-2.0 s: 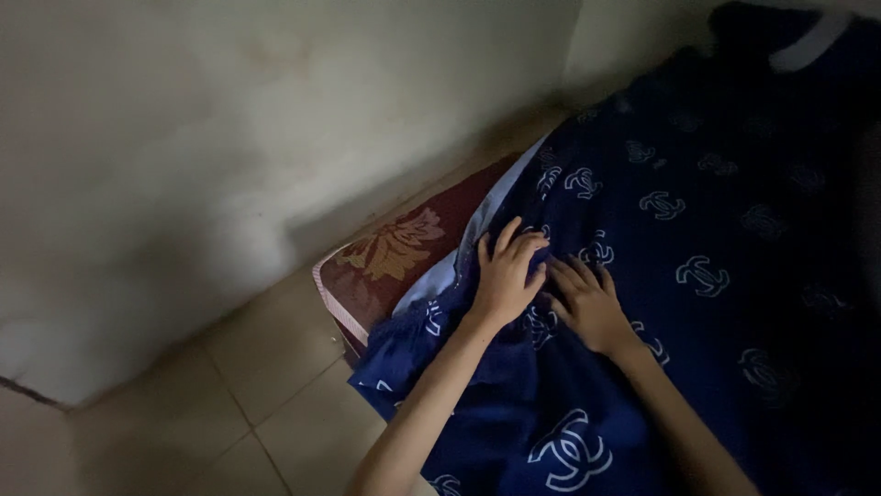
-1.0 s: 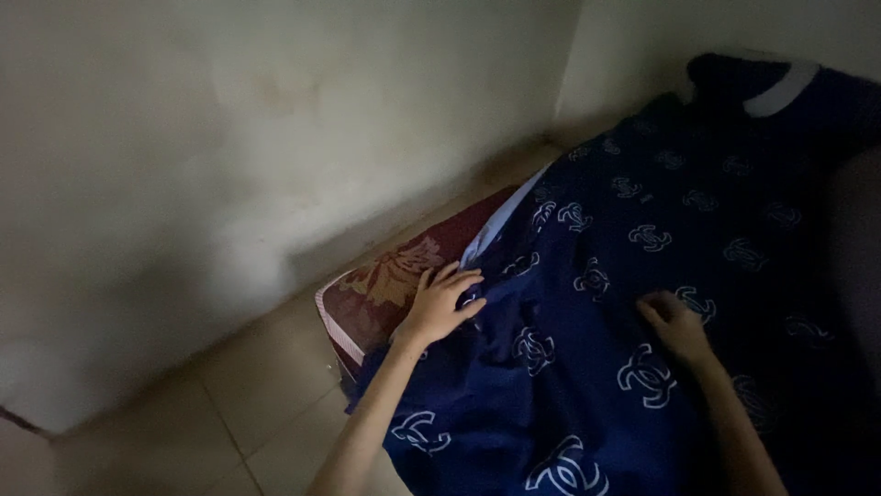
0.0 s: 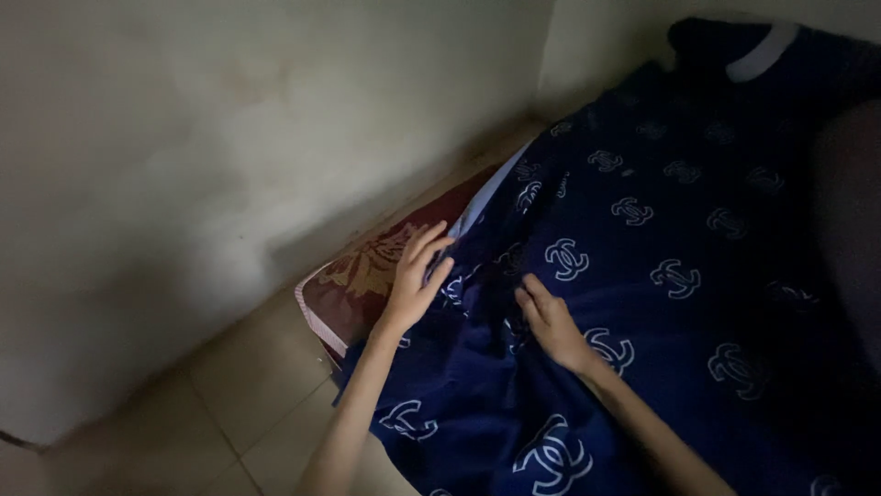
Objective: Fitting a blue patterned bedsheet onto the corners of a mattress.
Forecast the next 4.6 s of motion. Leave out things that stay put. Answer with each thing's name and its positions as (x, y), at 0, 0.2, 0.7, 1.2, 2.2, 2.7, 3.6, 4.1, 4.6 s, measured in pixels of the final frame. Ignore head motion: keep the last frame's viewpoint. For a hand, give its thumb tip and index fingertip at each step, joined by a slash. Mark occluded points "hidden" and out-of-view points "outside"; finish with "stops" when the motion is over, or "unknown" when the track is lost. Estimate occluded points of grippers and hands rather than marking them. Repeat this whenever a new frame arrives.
navy blue bedsheet with white logo pattern: (619, 289) (622, 290) (617, 285) (619, 287) (619, 280) (625, 286) (629, 278) (600, 296) (638, 325)
left hand: (454, 263)/(455, 240) (454, 267)/(456, 244) (463, 283)/(465, 266) (464, 284)/(465, 268) (452, 284)/(439, 272) (434, 257)/(424, 257) (471, 351)/(477, 316) (433, 306)/(437, 273) (438, 317)/(443, 281)
right hand: (518, 295)/(518, 301) (503, 315)/(503, 309) (611, 296)/(626, 264) (521, 320)/(529, 281) (522, 252)/(531, 231) (479, 239)/(478, 233) (611, 157)/(588, 137) (495, 133)/(478, 113) (437, 286)/(443, 261)

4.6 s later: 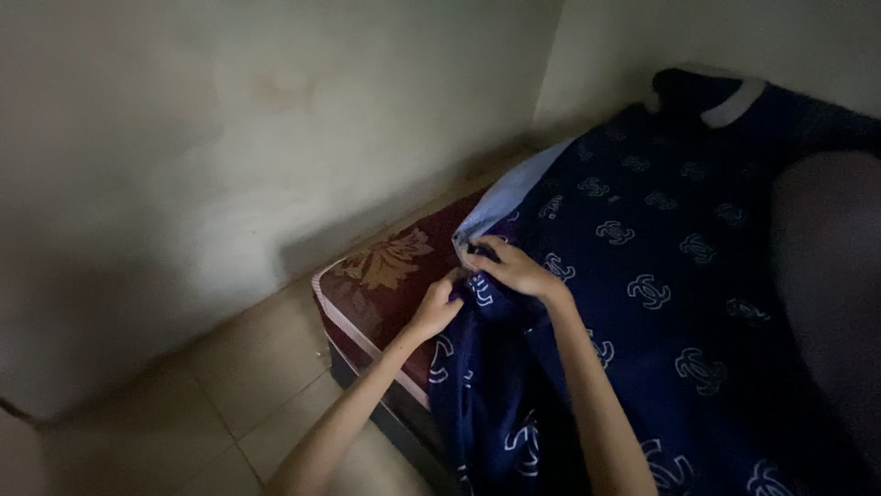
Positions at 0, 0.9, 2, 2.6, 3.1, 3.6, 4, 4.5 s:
navy blue bedsheet with white logo pattern: (640, 303) (630, 296) (630, 284) (646, 289) (638, 294) (642, 289) (631, 291) (628, 287)
left hand: (462, 296)/(467, 264) (417, 245)/(413, 221) (472, 254)/(468, 208) (498, 327)/(506, 299) (481, 303)/(482, 283) (433, 210)/(424, 198) (478, 286)/(473, 261) (481, 282)/(473, 258)
right hand: (470, 261)/(472, 243) (456, 361)/(484, 349) (495, 314)/(510, 321) (491, 349)/(495, 328) (490, 346)/(506, 343) (555, 251)/(544, 231) (527, 293)/(529, 266) (527, 289)/(528, 264)

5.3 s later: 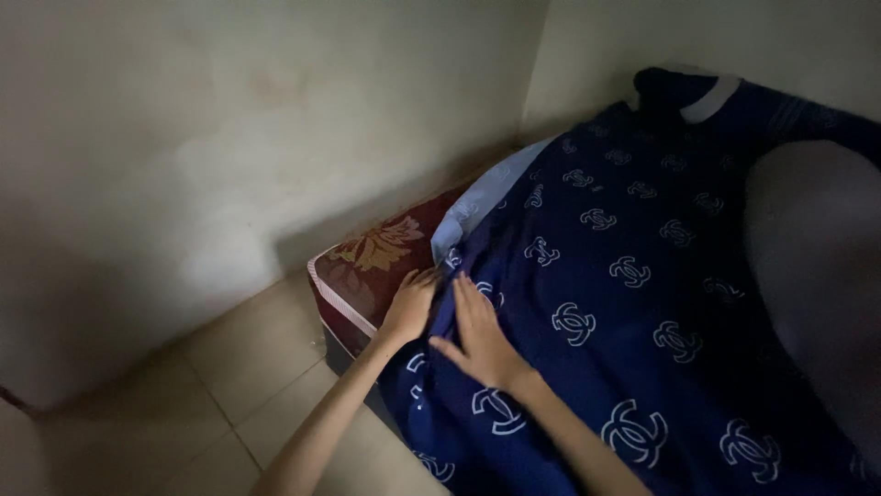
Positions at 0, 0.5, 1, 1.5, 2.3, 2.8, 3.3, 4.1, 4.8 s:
navy blue bedsheet with white logo pattern: (613, 303) (608, 301) (608, 301) (602, 298) (625, 289) (624, 305) (624, 298) (637, 308) (605, 294)
left hand: (438, 292)/(444, 271) (440, 302)/(444, 280) (442, 299)/(445, 276) (370, 251)/(391, 245) (376, 256)/(396, 251) (407, 277)/(396, 256) (437, 298)/(433, 276) (498, 489)/(534, 467) (468, 344)/(463, 333)
right hand: (435, 336)/(462, 279) (436, 332)/(433, 286) (443, 321)/(446, 282) (479, 289)/(481, 272) (603, 262)/(591, 245) (479, 289)/(476, 261) (497, 308)/(499, 281) (503, 312)/(505, 285) (505, 303)/(506, 293)

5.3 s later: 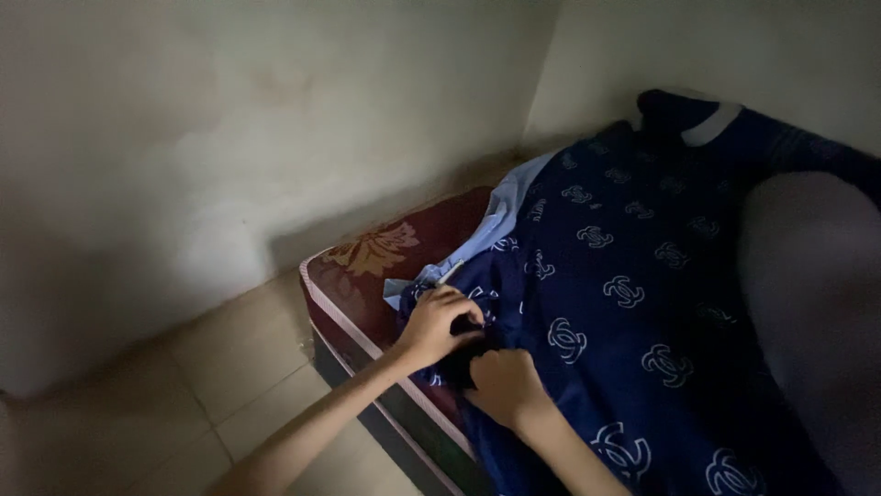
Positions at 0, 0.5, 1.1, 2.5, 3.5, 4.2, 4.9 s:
navy blue bedsheet with white logo pattern: (617, 314) (616, 314) (623, 312) (636, 323) (639, 323) (624, 325) (623, 329)
left hand: (479, 335)/(475, 320) (465, 363)/(461, 328) (407, 293)/(400, 277) (428, 324)/(433, 306) (430, 321)/(436, 303) (424, 313)/(430, 299) (424, 311)/(429, 308)
right hand: (467, 395)/(488, 383) (619, 359)/(624, 349) (568, 340)/(575, 321) (629, 303)/(603, 310) (574, 316)/(568, 314) (468, 348)/(461, 332) (481, 345)/(473, 331)

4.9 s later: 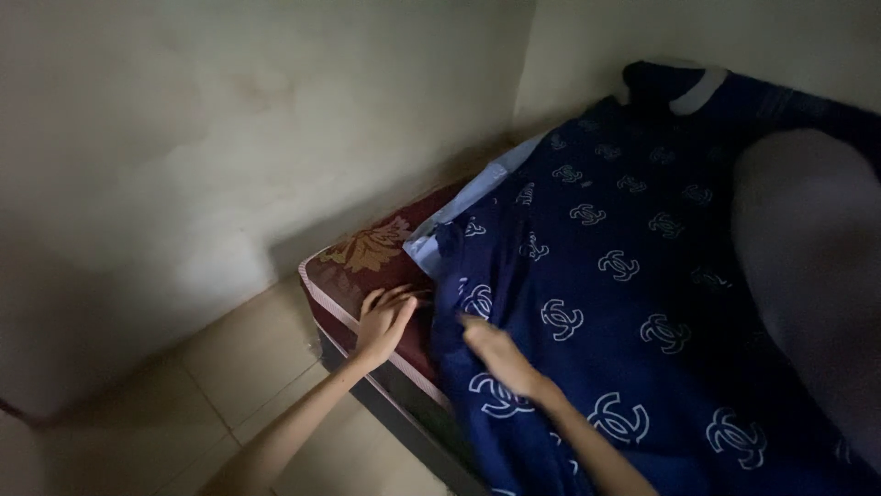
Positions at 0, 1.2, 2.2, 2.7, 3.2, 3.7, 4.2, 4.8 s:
navy blue bedsheet with white logo pattern: (613, 296) (606, 288) (598, 291) (582, 287) (589, 292) (587, 295) (589, 298) (579, 292)
left hand: (411, 303)/(417, 299) (422, 292)/(428, 283) (360, 273)/(335, 244) (307, 217)/(326, 220) (348, 285)/(341, 268) (385, 278)/(365, 264) (382, 303)/(398, 288) (285, 302)/(289, 273)
right hand: (472, 330)/(464, 316) (481, 305)/(485, 267) (463, 321)/(464, 282) (476, 313)/(479, 276) (470, 349)/(464, 320) (469, 348)/(463, 324) (469, 335)/(476, 287) (464, 347)/(464, 299)

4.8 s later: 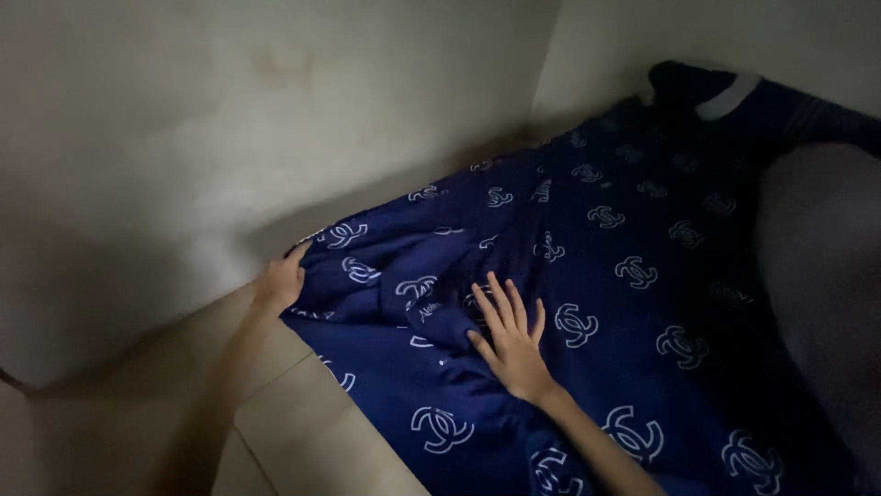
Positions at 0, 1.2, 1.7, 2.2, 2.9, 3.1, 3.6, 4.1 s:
navy blue bedsheet with white logo pattern: (592, 296) (585, 297) (585, 299) (584, 299) (590, 310) (576, 299) (543, 291) (543, 286)
left hand: (299, 267)/(306, 240) (286, 251)/(299, 230) (306, 233)/(292, 210) (329, 253)/(333, 231) (367, 275)/(357, 264) (367, 262)/(365, 243) (332, 254)/(329, 254) (324, 235)/(338, 233)
right hand: (470, 334)/(477, 287) (465, 338)/(471, 290) (425, 306)/(437, 252) (355, 272)/(346, 224) (383, 258)/(385, 247) (397, 201)/(406, 196) (374, 226)/(371, 217) (343, 219)/(345, 172)

